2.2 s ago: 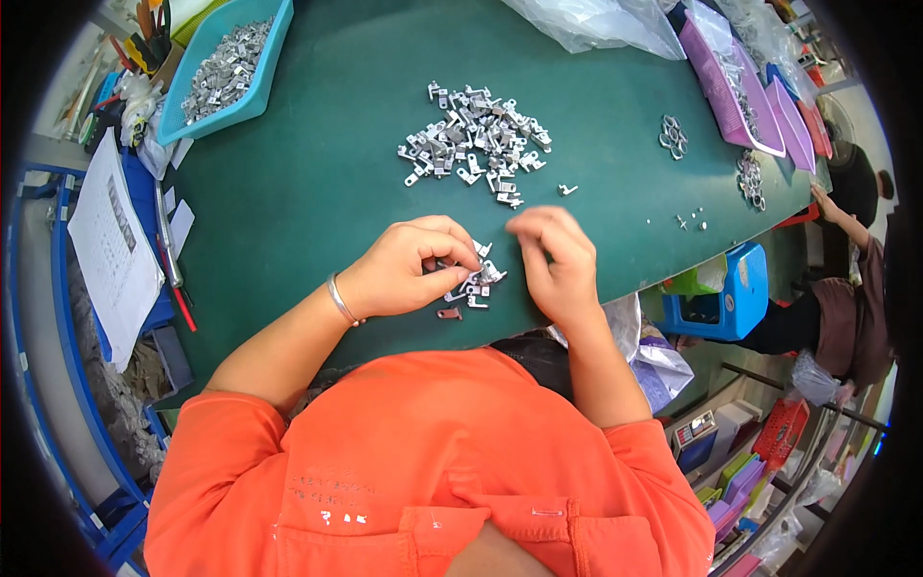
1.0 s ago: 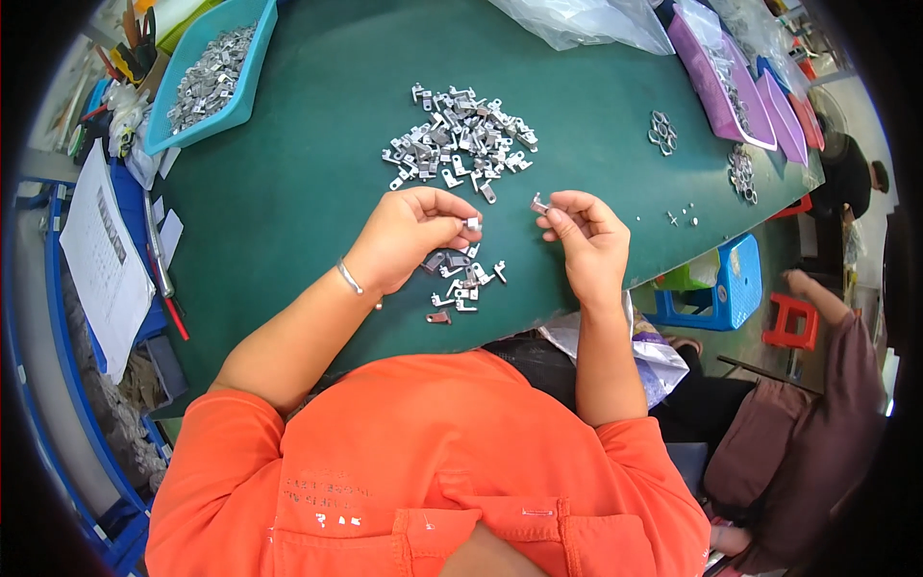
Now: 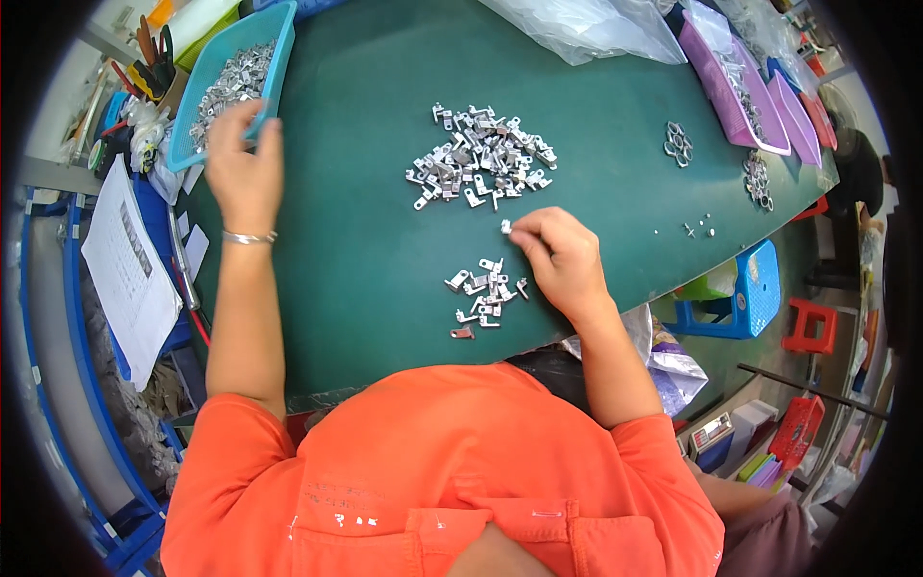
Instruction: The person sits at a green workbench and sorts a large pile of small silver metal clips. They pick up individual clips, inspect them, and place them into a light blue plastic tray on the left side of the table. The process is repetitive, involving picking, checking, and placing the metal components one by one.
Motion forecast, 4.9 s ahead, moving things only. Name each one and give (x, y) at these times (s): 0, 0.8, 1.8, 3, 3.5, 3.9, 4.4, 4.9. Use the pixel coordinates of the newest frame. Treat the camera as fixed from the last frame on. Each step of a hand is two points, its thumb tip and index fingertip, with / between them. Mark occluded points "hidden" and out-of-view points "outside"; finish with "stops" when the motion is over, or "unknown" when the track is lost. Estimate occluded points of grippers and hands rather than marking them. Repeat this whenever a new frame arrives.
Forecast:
silver metal clip: hidden hidden hidden (462, 213) (472, 223) (468, 261) hidden hidden
silver metal clip: hidden hidden hidden hidden (528, 183) (525, 216) hidden hidden
left hand: (278, 119)/(272, 104) (479, 226)/(491, 223) (481, 212)/(486, 204) (453, 210)/(453, 206) (455, 229)/(452, 207) (455, 263)/(453, 248) (461, 232)/(459, 212) (452, 230)/(456, 221)
right hand: (512, 240)/(516, 234) (534, 233)/(522, 220) (530, 226)/(524, 216) (528, 246)/(526, 234) (525, 195)/(530, 188) (535, 217)/(534, 208) (512, 224)/(511, 214) (511, 222)/(506, 212)

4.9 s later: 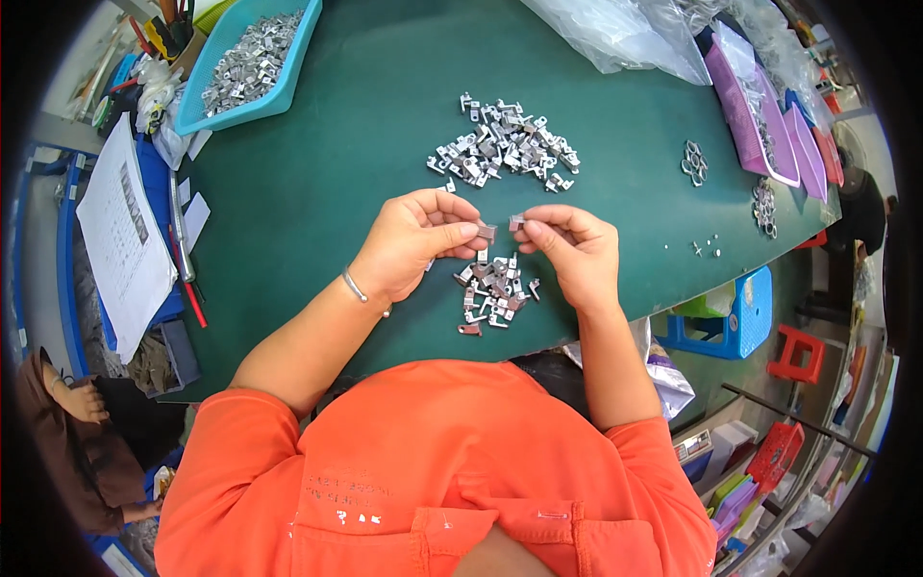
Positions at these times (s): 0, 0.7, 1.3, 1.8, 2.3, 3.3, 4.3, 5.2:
silver metal clip: (447, 186) (443, 189) (443, 202) (487, 229) hidden hidden hidden hidden
silver metal clip: hidden (551, 184) (519, 229) hidden hidden hidden hidden hidden
silver metal clip: hidden hidden (565, 181) (549, 202) hidden hidden hidden hidden
left hand: (469, 223)/(474, 215) (446, 219)/(445, 203) (455, 204)/(451, 187) (467, 213)/(478, 210) (452, 276)/(457, 268) (475, 220)/(478, 206) (455, 198)/(459, 187) (474, 212)/(472, 195)
right hand: (529, 222)/(525, 211) (547, 203)/(551, 194) (524, 243)/(526, 231) (555, 209)/(552, 197) (530, 230)/(518, 212) (531, 242)/(536, 229) (508, 216)/(503, 209) (519, 187)/(522, 178)

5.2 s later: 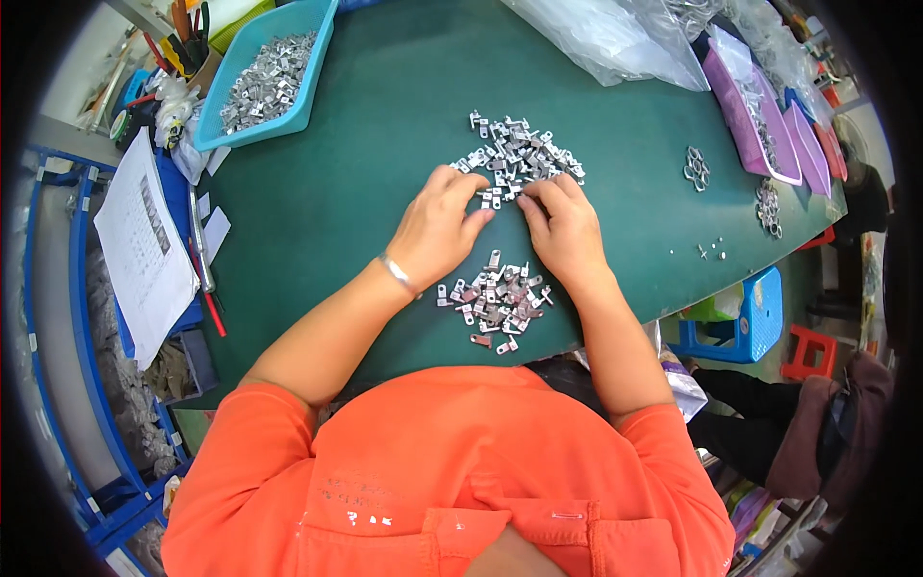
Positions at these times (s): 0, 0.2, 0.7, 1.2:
silver metal clip: (516, 192) (529, 219) hidden hidden
silver metal clip: hidden hidden (506, 196) (540, 227)
left hand: (484, 225)/(482, 209) (482, 207)/(477, 197) (477, 238)/(474, 231) (500, 228)/(503, 206)
right hand: (526, 200)/(528, 191) (539, 212)/(534, 208) (515, 207)/(512, 200) (553, 218)/(547, 223)

